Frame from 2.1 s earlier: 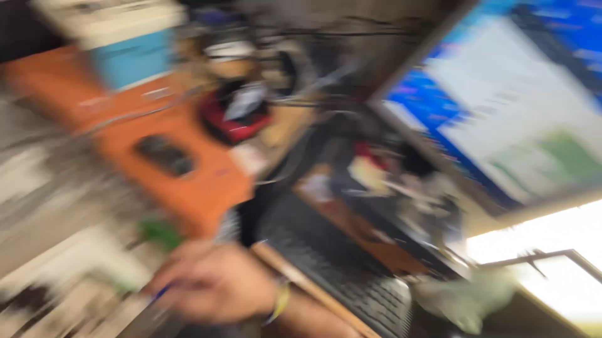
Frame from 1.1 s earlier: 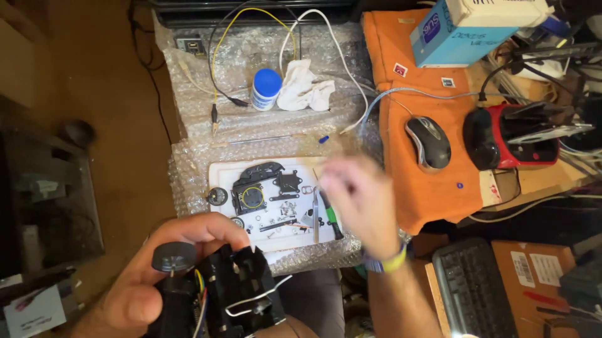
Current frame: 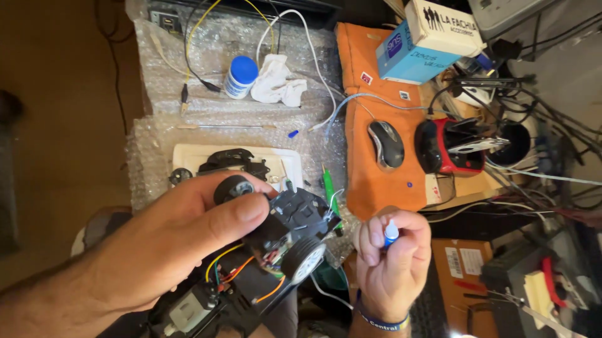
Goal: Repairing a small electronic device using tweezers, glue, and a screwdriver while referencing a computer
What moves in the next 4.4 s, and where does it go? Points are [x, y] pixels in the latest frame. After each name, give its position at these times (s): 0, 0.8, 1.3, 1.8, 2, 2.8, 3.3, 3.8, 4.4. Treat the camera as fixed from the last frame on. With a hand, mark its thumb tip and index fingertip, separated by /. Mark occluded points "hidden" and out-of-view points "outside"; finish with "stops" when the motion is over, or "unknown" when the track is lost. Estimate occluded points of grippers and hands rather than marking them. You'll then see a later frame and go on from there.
black toy car chassis with wheels and wires: [259, 263] [291, 259] [293, 259] [308, 260] [302, 262] [297, 268] stops
blue super glue tube: [390, 234] [439, 234] [430, 227] [443, 251] [434, 252] [418, 251] [417, 247] stops
left hand: [262, 203]/[274, 221] [304, 178]/[322, 223] [311, 181]/[331, 224] [325, 264]/[314, 231] [309, 244]/[312, 214] [300, 238]/[308, 213] [305, 235]/[311, 219] stops
right hand: [407, 242]/[389, 226] [450, 249]/[445, 222] [442, 243]/[438, 217] [460, 269]/[451, 240] [450, 268]/[445, 241] [427, 262]/[425, 239] [428, 258]/[424, 236] [425, 256]/[423, 237] [422, 255]/[423, 235]

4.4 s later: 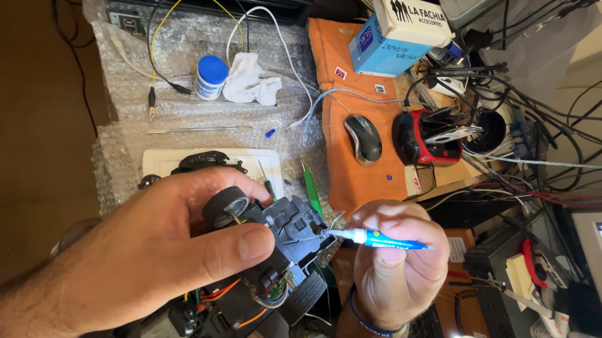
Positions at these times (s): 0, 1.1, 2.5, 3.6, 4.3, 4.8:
black toy car chassis with wheels and wires: [259, 272] [290, 271] [298, 272] stops
blue super glue tube: [380, 239] [364, 275] [347, 270] [349, 269] [354, 269] [346, 269]
left hand: [263, 237]/[273, 219] [253, 330]/[278, 261] [255, 309]/[270, 273] [254, 308]/[261, 285] [258, 312]/[263, 281] [259, 313]/[265, 280]
right hand: [386, 251]/[389, 230] [375, 274]/[375, 260] [357, 275]/[354, 260] [358, 276]/[355, 259] [362, 275]/[360, 259] [356, 276]/[354, 258]

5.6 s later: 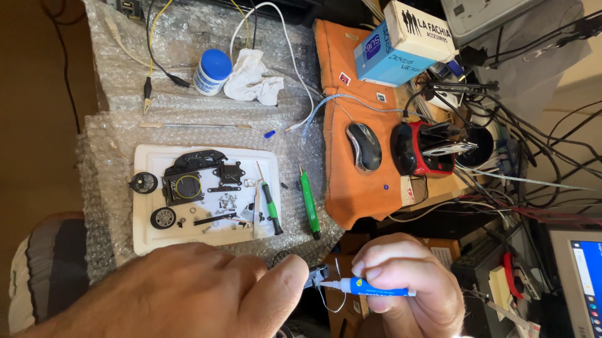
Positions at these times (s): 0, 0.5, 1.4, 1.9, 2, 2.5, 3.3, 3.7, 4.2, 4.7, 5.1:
black toy car chassis with wheels and wires: [310, 281] [311, 279] [312, 276] [312, 276] [311, 277] [311, 277] [311, 278] [310, 278] [310, 278] [303, 279] [281, 286]
blue super glue tube: [367, 286] [365, 285] [361, 286] [362, 289] [360, 288] [367, 294] [367, 292] [364, 290] [360, 292] [380, 294] [396, 284]
left hand: [273, 327]/[267, 301] [280, 322]/[264, 303] [276, 323]/[267, 298] [277, 314]/[266, 297] [279, 316]/[263, 302] [281, 333]/[272, 295] [280, 332]/[271, 297] [278, 333]/[275, 293] [277, 329]/[266, 302] [259, 324]/[272, 279] [246, 323]/[269, 266]
right hand: [376, 293]/[370, 274] [373, 291]/[370, 273] [362, 294]/[365, 274] [364, 295]/[367, 279] [362, 297]/[365, 278] [376, 296]/[372, 284] [376, 298]/[373, 283] [369, 300]/[371, 281] [360, 294]/[367, 280] [393, 298]/[392, 281] [406, 292]/[412, 273]

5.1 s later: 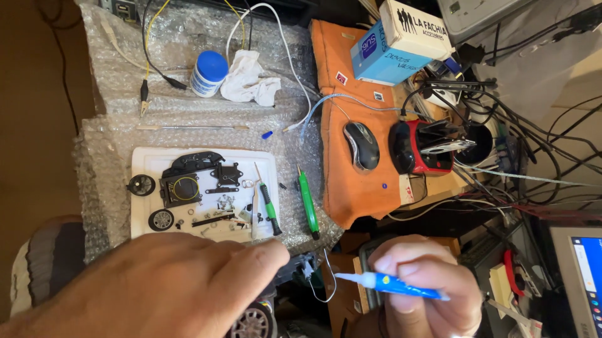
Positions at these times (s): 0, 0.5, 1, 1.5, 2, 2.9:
black toy car chassis with wheels and wires: [277, 286] [253, 299] [260, 290] [255, 285] stops
blue super glue tube: [391, 284] [382, 294] [378, 294] [373, 288] [365, 289] [363, 292]
left hand: [243, 324]/[265, 267] [223, 334]/[246, 248] [250, 299]/[247, 246] [245, 306]/[242, 237] [241, 314]/[240, 238] [238, 332]/[240, 235]
right hand: [401, 291]/[407, 272] [400, 302]/[393, 286] [392, 299]/[387, 286] [388, 295]/[381, 281] [380, 298]/[375, 284] [378, 301]/[373, 285]

